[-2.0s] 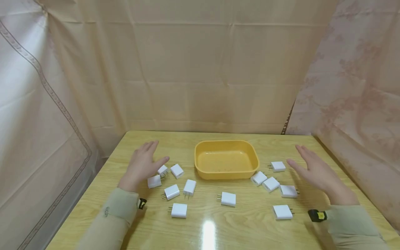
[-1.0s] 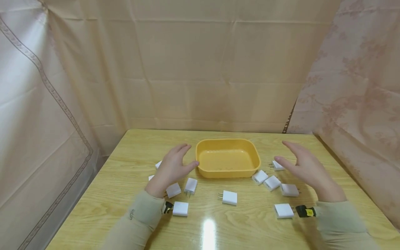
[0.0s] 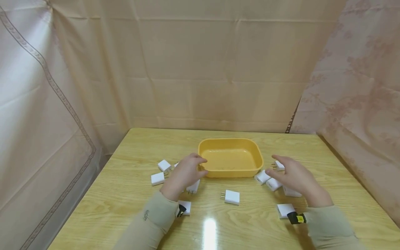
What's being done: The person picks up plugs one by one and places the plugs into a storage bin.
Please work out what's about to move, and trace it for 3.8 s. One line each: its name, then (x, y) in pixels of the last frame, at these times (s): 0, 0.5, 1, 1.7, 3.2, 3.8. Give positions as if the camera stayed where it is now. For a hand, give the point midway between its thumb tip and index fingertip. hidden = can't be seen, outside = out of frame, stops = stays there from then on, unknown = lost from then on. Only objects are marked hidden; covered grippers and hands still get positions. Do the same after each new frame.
white plug adapter: (262, 177) (262, 177) (262, 177) (262, 176) (274, 169) (276, 160)
left hand: (208, 167) (208, 169) (207, 170) (207, 170) (207, 164) (202, 162)
right hand: (270, 163) (267, 168) (262, 173) (263, 181) (275, 170) (276, 161)

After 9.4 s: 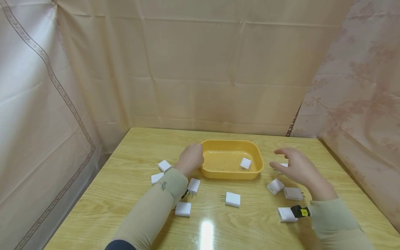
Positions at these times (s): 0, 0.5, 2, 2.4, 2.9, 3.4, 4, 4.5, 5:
white plug adapter: (276, 186) (276, 186) (275, 186) (275, 185) (275, 184) (277, 178) (283, 166) (279, 158) (266, 152)
right hand: (273, 157) (272, 167) (273, 188) (274, 188) (274, 188) (276, 178) (282, 166) (277, 158) (266, 151)

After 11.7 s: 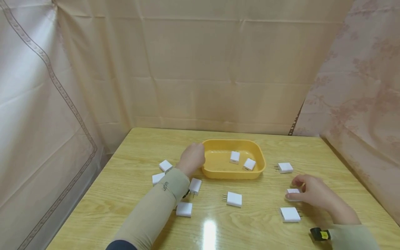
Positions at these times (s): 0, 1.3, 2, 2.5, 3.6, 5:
white plug adapter: (294, 194) (294, 194) (294, 187) (294, 175) (286, 163) (254, 154)
right hand: (289, 191) (290, 197) (289, 190) (289, 177) (280, 165) (251, 156)

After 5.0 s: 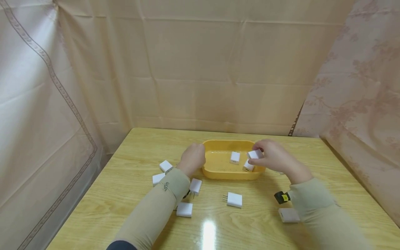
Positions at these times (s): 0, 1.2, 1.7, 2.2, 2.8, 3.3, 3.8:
white plug adapter: (254, 155) hidden (241, 170) stops
right hand: (251, 156) (238, 162) (238, 161) (240, 160) (255, 158) (271, 161) (278, 172)

